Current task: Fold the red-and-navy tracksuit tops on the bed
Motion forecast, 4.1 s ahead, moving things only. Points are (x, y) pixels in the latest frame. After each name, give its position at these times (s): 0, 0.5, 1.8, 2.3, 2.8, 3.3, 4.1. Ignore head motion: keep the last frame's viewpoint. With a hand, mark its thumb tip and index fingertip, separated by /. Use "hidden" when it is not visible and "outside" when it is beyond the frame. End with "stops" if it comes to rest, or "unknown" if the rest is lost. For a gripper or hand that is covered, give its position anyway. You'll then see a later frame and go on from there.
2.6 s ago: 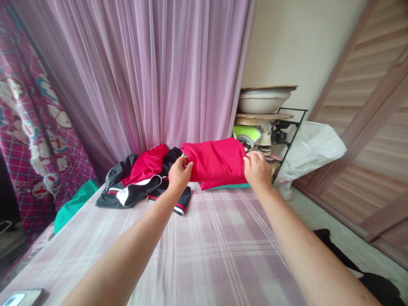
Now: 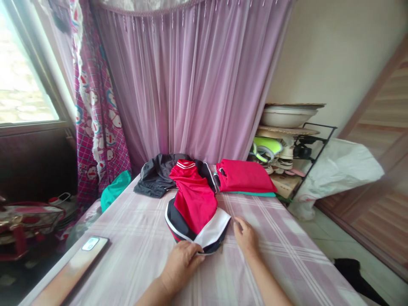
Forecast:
red, navy and white zip jacket: (194, 204) (194, 205) (201, 209) (207, 229) (211, 237) (196, 228) (213, 238)
left hand: (202, 258)/(202, 256) (193, 252)/(195, 252) (170, 212)/(173, 208) (170, 250)/(166, 249) (182, 247)/(184, 230) (179, 208)/(188, 194) (172, 245)/(173, 244)
right hand: (235, 223)/(232, 218) (209, 253)/(205, 243) unknown

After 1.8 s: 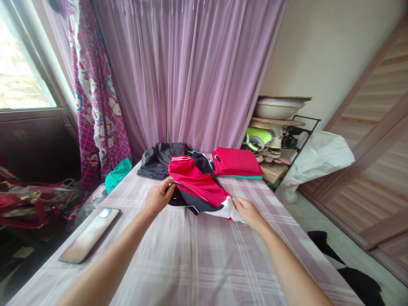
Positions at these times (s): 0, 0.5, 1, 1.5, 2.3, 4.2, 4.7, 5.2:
red, navy and white zip jacket: (198, 185) (203, 202) (206, 208) (194, 198) (207, 206) (196, 216) (187, 223) (190, 223)
left hand: (173, 186)/(174, 185) (173, 216)/(169, 216) (182, 216)/(183, 203) (179, 184)/(187, 174) (175, 211)/(175, 211) (158, 187)/(154, 190) unknown

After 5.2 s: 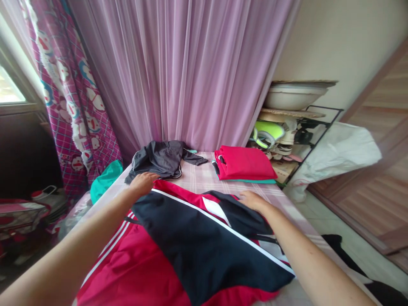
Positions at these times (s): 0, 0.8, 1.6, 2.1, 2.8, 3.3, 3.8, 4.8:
red, navy and white zip jacket: (191, 242) (190, 226) (189, 235) (198, 241) (199, 228) (199, 228) (192, 212) (189, 228)
left hand: (153, 183)/(159, 179) (142, 175)/(138, 176) (151, 220)/(154, 214) (158, 224)/(153, 228) (153, 182)/(152, 179) (154, 185)/(150, 187) (142, 170)/(135, 171) (153, 227)/(156, 227)

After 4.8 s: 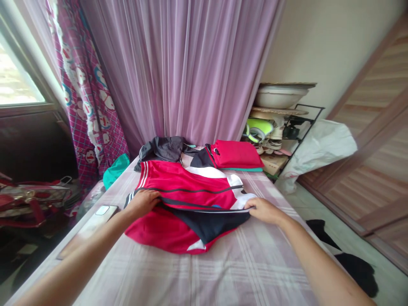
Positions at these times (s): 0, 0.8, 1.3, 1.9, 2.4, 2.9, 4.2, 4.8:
red, navy and white zip jacket: (188, 200) (192, 202) (197, 201) (197, 200) (188, 210) (184, 208) (188, 203) (190, 203)
left hand: (160, 199)/(162, 201) (130, 200)/(135, 197) (139, 198)/(136, 202) (144, 196)/(139, 201) unknown
right hand: (251, 212)/(243, 214) (241, 186)/(244, 191) (246, 188)/(250, 195) (243, 184)/(243, 184) (241, 194)/(243, 189) (205, 163)/(199, 160) (222, 175)/(220, 173) (238, 179)/(238, 176)

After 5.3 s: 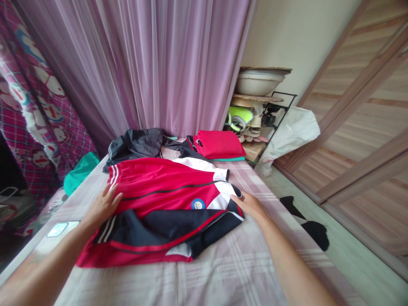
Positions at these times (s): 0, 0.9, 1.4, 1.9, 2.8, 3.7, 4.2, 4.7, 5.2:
red, navy and white zip jacket: (174, 202) (172, 203) (166, 213) (170, 200) (166, 207) (167, 211) (169, 208) (173, 211) (174, 209)

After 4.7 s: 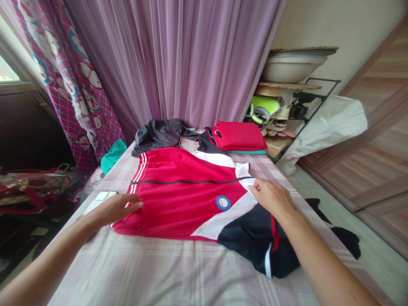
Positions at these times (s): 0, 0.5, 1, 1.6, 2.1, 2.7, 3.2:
left hand: (139, 204)/(139, 205) (143, 175)/(135, 180) (147, 173)/(139, 178) (141, 171)/(134, 174) (137, 172)/(134, 175) (138, 172)/(134, 175) (138, 169)/(134, 172)
right hand: (250, 186)/(253, 187) (240, 173)/(248, 175) (241, 169)/(246, 169) (234, 158)/(233, 157) (201, 149)/(200, 147) (209, 163)/(209, 157) (211, 167)/(211, 161)

